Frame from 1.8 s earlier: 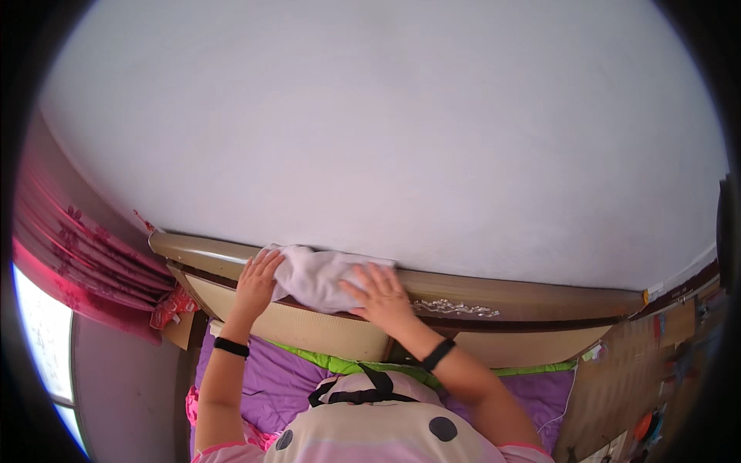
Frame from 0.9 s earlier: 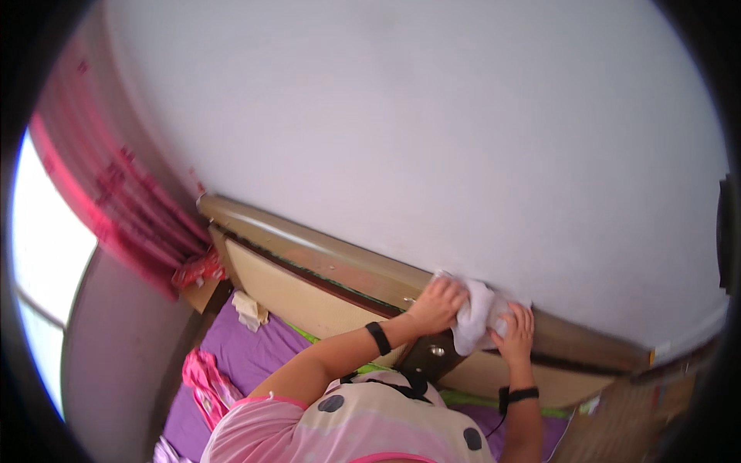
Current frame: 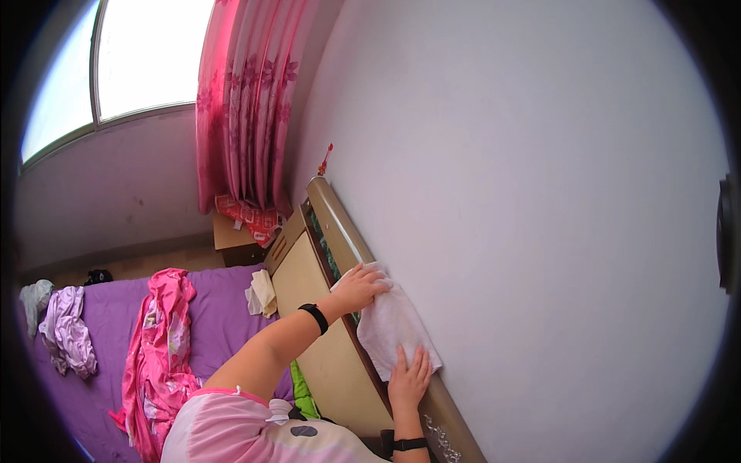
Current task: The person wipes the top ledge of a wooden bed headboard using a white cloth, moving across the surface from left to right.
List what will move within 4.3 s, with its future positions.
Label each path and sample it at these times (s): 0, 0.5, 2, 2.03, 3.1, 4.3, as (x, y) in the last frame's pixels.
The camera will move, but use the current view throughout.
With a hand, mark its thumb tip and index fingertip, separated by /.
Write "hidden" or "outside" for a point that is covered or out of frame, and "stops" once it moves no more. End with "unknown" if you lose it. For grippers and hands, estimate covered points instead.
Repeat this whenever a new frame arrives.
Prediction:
white cloth: (391, 324) (409, 351) (330, 228) (330, 227) (443, 435) (437, 434)
left hand: (372, 294)/(387, 289) (385, 339)/(402, 323) (327, 211)/(336, 203) (327, 210)/(335, 202) (443, 438)/(465, 429) (414, 412)/(443, 404)
right hand: (394, 368)/(401, 349) (417, 399)/(420, 384) outside outside (431, 458)/(448, 443) (439, 462)/(450, 451)

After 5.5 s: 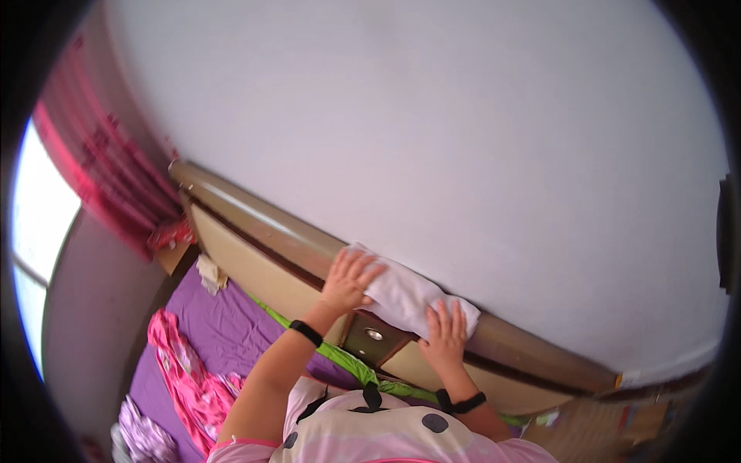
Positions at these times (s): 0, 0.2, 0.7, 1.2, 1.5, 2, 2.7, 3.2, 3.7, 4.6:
white cloth: (404, 294) (413, 293) (412, 298) (408, 293) (412, 298) (432, 314) (482, 333) (480, 328) (472, 318) (571, 365)
left hand: (375, 297)/(384, 266) (380, 300)/(390, 266) (377, 305)/(396, 270) (368, 298)/(394, 274) (372, 299)/(398, 271) (387, 325)/(409, 291) (446, 343)/(472, 313) (455, 332)/(477, 306) (430, 326)/(460, 296) (540, 371)/(566, 354)
right hand: (428, 336)/(430, 308) (435, 335)/(435, 308) (436, 333)/(439, 300) (444, 315)/(435, 295) (442, 332)/(431, 296) (464, 341)/(462, 322) (519, 356)/(522, 341) (500, 361)/(517, 327) (494, 339)/(500, 321) (580, 380)/(589, 367)

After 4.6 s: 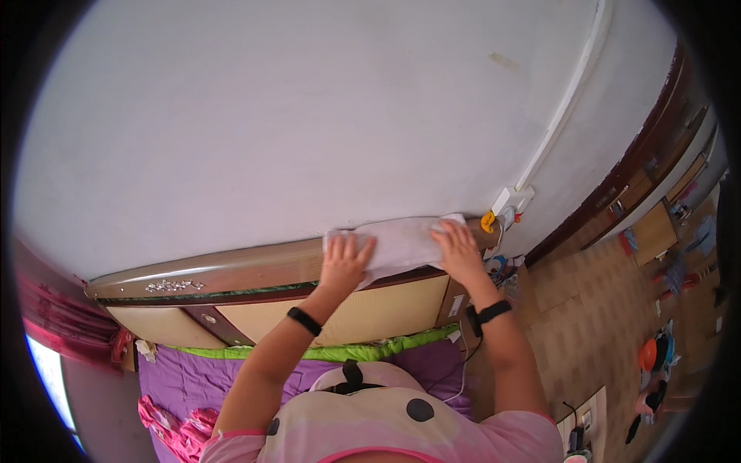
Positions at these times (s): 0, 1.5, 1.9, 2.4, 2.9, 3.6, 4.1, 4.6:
white cloth: (398, 245) (242, 271) (333, 256) (422, 243) (327, 252) (298, 259) (348, 259) (247, 272)
left hand: (362, 273)/(369, 238) (226, 292)/(216, 258) (308, 280)/(302, 245) (395, 265)/(397, 234) (289, 267)/(290, 239) (267, 273)/(263, 246) (323, 281)/(317, 248) (223, 288)/(217, 261)
right hand: (440, 253)/(431, 233) (270, 276)/(258, 254) (376, 258)/(365, 239) (453, 258)/(455, 229) (352, 253)/(354, 232) (331, 266)/(321, 247) (382, 272)/(372, 239) (288, 279)/(264, 261)

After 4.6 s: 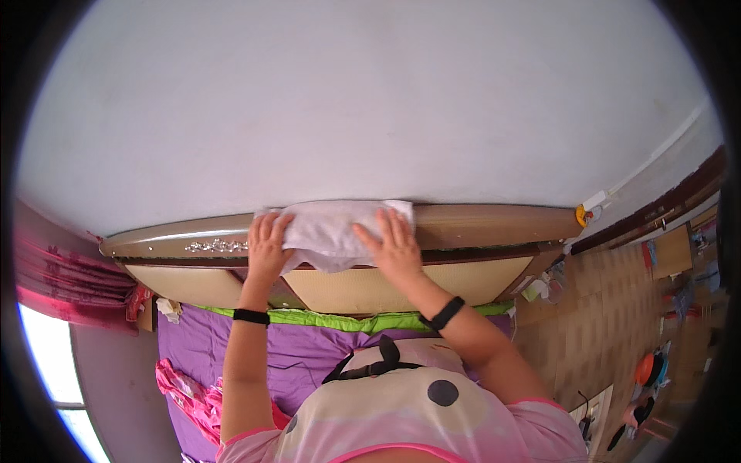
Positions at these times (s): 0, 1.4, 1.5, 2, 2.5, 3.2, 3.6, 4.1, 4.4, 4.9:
white cloth: (330, 231) (500, 263) (484, 263) (334, 270) (387, 267) (454, 268) (356, 271) (350, 269) (419, 266) (458, 263)
left hand: (291, 248)/(289, 217) (466, 265)/(473, 256) (451, 266)/(459, 259) (299, 269)/(309, 259) (345, 274)/(353, 257) (425, 266)/(434, 257) (332, 281)/(327, 259) (327, 277)/(318, 250) (384, 279)/(383, 250) (420, 267)/(425, 254)
right hand: (380, 243)/(358, 221) (516, 268)/(520, 250) (504, 272)/(508, 251) (378, 279)/(367, 262) (423, 279)/(422, 256) (475, 278)/(472, 254) (379, 293)/(368, 267) (383, 265)/(382, 259) (457, 263)/(457, 259) (486, 272)/(489, 255)

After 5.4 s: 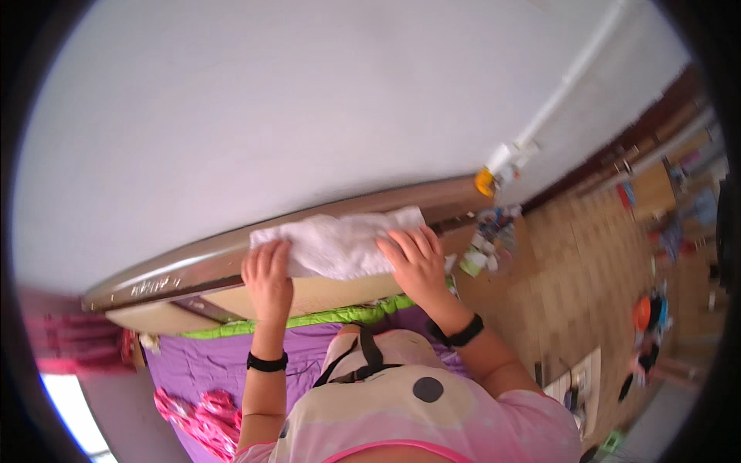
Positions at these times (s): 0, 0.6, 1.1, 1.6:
white cloth: (338, 244) (322, 229) (325, 228) (340, 227)
left hand: (280, 268)/(285, 242) (270, 244)/(273, 217) (287, 249)/(279, 218) (301, 250)/(298, 221)
right hand: (392, 255)/(382, 237) (332, 229)/(326, 211) (340, 238)/(329, 211) (360, 247)/(344, 214)

